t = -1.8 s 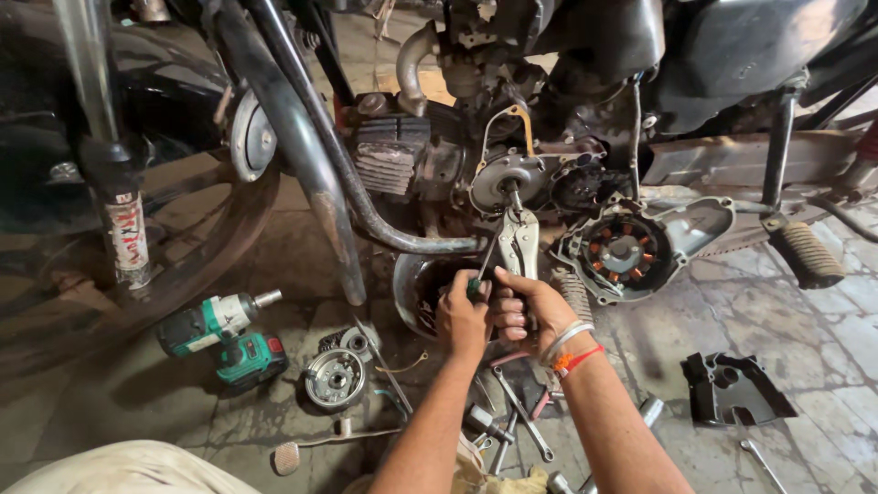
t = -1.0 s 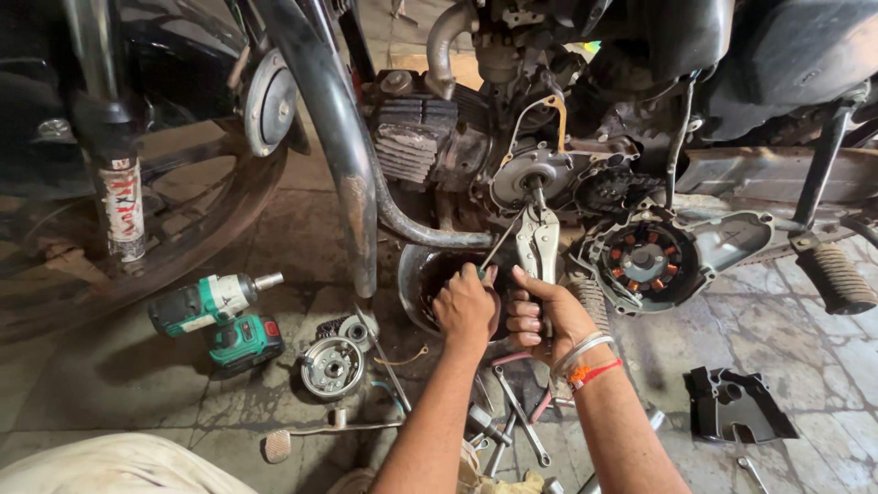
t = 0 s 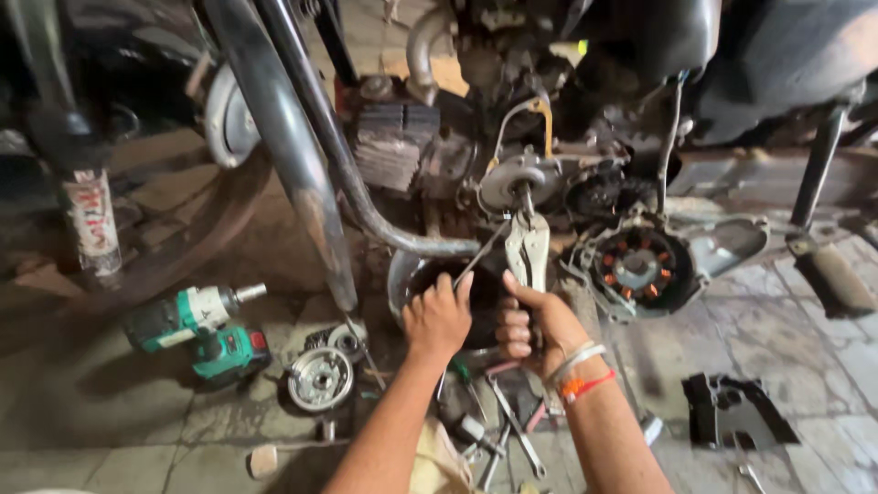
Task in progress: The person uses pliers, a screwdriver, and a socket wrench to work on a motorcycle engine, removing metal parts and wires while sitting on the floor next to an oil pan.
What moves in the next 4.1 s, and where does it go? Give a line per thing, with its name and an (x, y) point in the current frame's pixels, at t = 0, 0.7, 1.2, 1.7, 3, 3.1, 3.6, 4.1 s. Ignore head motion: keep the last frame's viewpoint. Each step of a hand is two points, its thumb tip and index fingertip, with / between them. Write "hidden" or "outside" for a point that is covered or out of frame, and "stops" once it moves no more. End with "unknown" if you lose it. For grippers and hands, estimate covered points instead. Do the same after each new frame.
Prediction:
green-handled screwdriver: (475, 261) (479, 267) (484, 272) (490, 280) (489, 272) (490, 273) (490, 285) (480, 289)
left hand: (471, 279)/(451, 292) (479, 275)/(464, 295) (486, 280)/(474, 305) (491, 298)/(485, 312) (484, 285)/(493, 293) (484, 287)/(491, 292) (488, 296)/(492, 303) (481, 295)/(481, 305)
right hand: (509, 274)/(522, 307) (504, 280)/(513, 309) (502, 278)/(510, 307) (501, 277)/(510, 302) (506, 283)/(516, 314) (506, 283)/(517, 312) (504, 285)/(504, 306) (497, 283)/(509, 321)

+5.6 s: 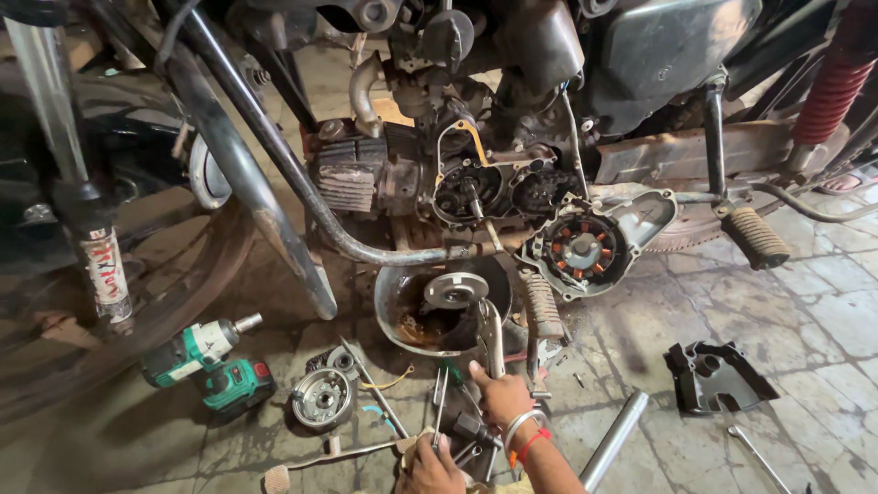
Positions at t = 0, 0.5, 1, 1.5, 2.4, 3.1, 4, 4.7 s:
silver locking pliers: (490, 336) (487, 346) (494, 348) (489, 351) (471, 343) (472, 343) (461, 348) (406, 332)
green-handled screwdriver: (439, 412) (433, 417) (429, 416) (421, 405) (414, 416) stops
round metal cover plate: (456, 291) (449, 306) (458, 304) (452, 311) (439, 312) (448, 306) (441, 312) (383, 295)
left hand: (443, 437)/(430, 433) (437, 444)/(422, 437) (436, 449)/(418, 439) (409, 431)/(398, 417) (498, 351)/(483, 366) (501, 341)/(499, 366) (488, 346)/(481, 370) (434, 330)/(426, 353)
right hand: (472, 364)/(483, 399) (475, 373)/(488, 395) (479, 371)/(494, 396) (476, 379)/(485, 407) (483, 389)/(494, 397) (487, 421)/(508, 425) (468, 435)/(494, 442) (415, 419)/(445, 426)

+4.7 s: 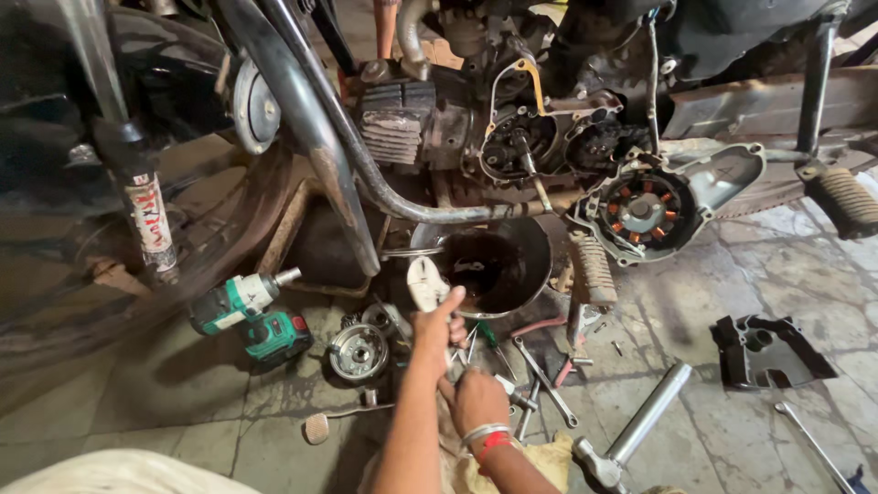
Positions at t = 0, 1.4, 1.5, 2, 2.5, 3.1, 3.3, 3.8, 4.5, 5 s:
silver locking pliers: (431, 292) (380, 312) (379, 312) (461, 375) (492, 412) (524, 392) (535, 397) (535, 382) stops
round metal cover plate: (410, 252) (342, 273) (342, 273) (342, 273) (342, 273) (342, 273) (342, 273) (342, 273) hidden hidden
small Allen key: hidden hidden hidden (474, 352) (474, 352) (474, 352) (474, 352) hidden hidden (473, 172)
stained yellow rag: (528, 467) (528, 467) (528, 467) (528, 467) (528, 467) (511, 487) outside (484, 409) stops
left hand: (462, 292)/(453, 315) (397, 302)/(410, 319) (403, 301)/(412, 330) (484, 379)/(468, 399) (470, 398)/(464, 416) (463, 418)/(440, 401) (484, 439)/(467, 441) (461, 314)/(450, 324) (490, 204)/(457, 210) (465, 161)/(457, 170)
right hand: (438, 380)/(468, 388) (407, 398)/(461, 327) (416, 394)/(463, 331) (490, 422)/(504, 407) (512, 440)/(527, 428) (551, 445)/(557, 433) (557, 454)/(566, 448) (474, 377)/(478, 370) (456, 353)/(472, 346) (490, 176)/(479, 181)

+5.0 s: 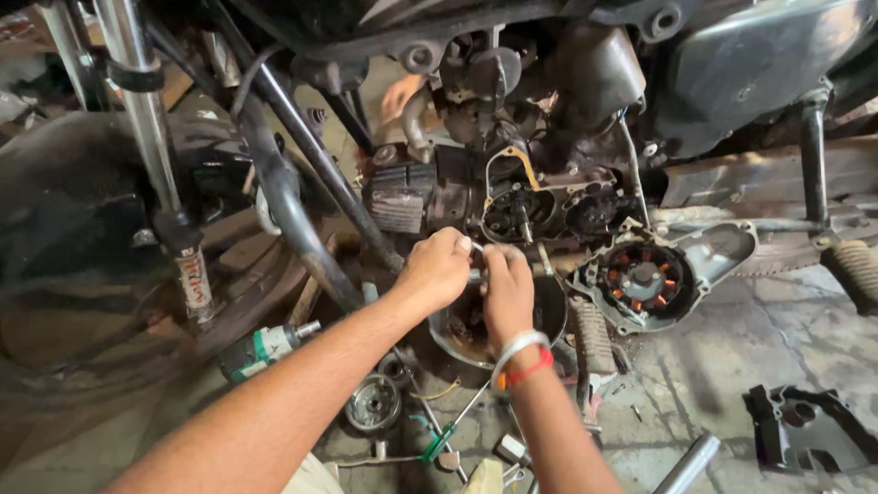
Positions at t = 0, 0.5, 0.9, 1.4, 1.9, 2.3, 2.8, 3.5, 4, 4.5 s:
small Allen key: (475, 247) (418, 203) (418, 179) (414, 167) (410, 152) (411, 155) (418, 158) (451, 224) (439, 234) (444, 229)
left hand: (467, 238)/(462, 244) (428, 206)/(421, 219) (413, 181)/(415, 193) (395, 148)/(404, 165) (399, 154)/(413, 170) (399, 158)/(412, 176) (407, 162)/(420, 175) (450, 223)/(454, 235) stops
right hand: (491, 249)/(483, 253) (452, 242)/(475, 219) (451, 210)/(456, 217) (460, 205)/(456, 212) (548, 132)/(532, 133) (523, 193)/(510, 189) (565, 124)/(555, 117) (526, 263)/(522, 264) (453, 268)/(448, 267) (450, 269)/(447, 262)

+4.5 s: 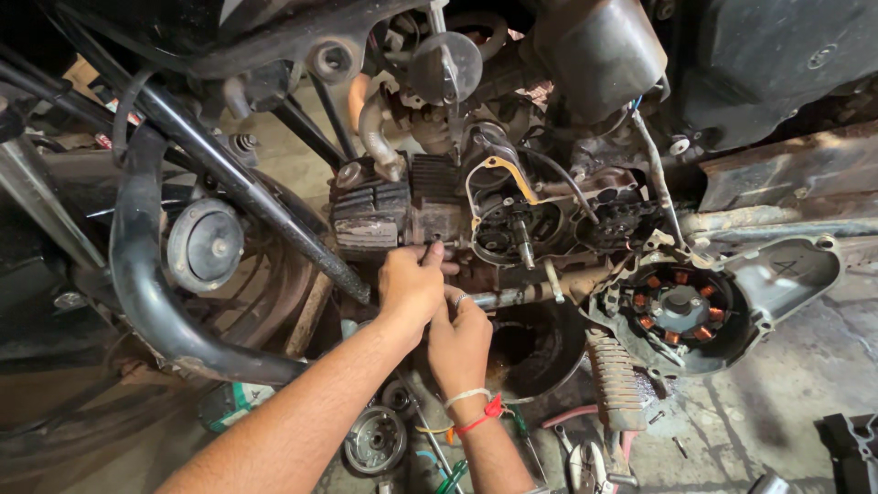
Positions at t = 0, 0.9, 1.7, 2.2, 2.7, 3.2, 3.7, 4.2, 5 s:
T-handle socket wrench: (431, 439) (431, 439) (431, 439) (431, 439) (431, 439) (431, 439) (431, 439) (431, 439) (470, 487)
left hand: (438, 244)/(444, 259) (443, 241)/(443, 262) (439, 257)/(458, 285) (455, 231)/(464, 245) (448, 234)/(454, 248) (439, 238)/(446, 250) (471, 223)/(473, 232) (470, 236)/(459, 242) (472, 241)/(470, 246)
right hand: (438, 297)/(437, 286) (433, 295)/(447, 307) (449, 299)/(436, 319) (483, 352)/(495, 363) outside outside outside/(498, 493) outside/(503, 471) (529, 424)/(533, 456)

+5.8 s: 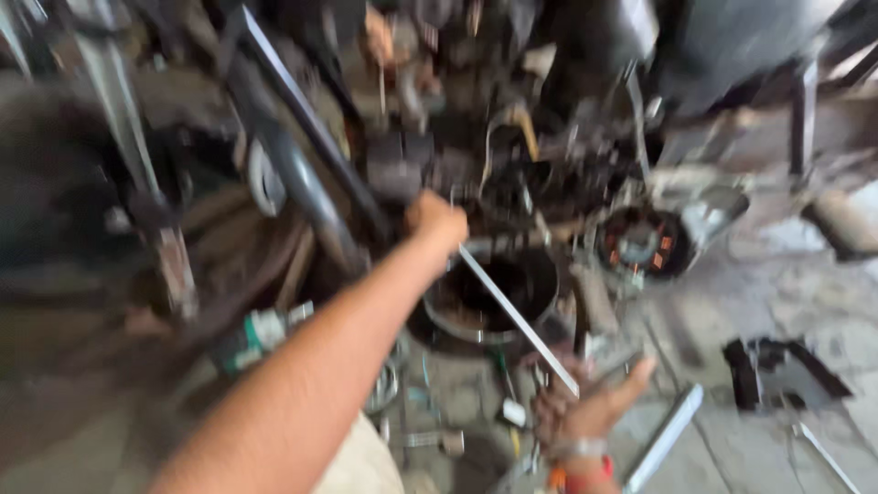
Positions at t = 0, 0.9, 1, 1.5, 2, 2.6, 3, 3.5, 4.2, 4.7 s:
T-handle socket wrench: (516, 318) (493, 314) (490, 314) (484, 313) (472, 326) (470, 319) (475, 317) (464, 341) (469, 350) (481, 345)
left hand: (454, 208)/(447, 207) (456, 213)/(455, 216) (457, 213)/(456, 216) (458, 214)/(459, 219) (457, 212)/(458, 215) (457, 206)/(460, 217) (458, 204)/(467, 222) (456, 204)/(463, 227) (460, 204)/(466, 227) (471, 211)/(478, 234)
right hand: (642, 351)/(573, 370) (538, 379)/(535, 401) (532, 380)/(529, 403) (517, 378)/(513, 402) (478, 385)/(485, 381) (476, 386)/(481, 368) (483, 380)/(485, 365) (551, 377)/(551, 334) outside outside

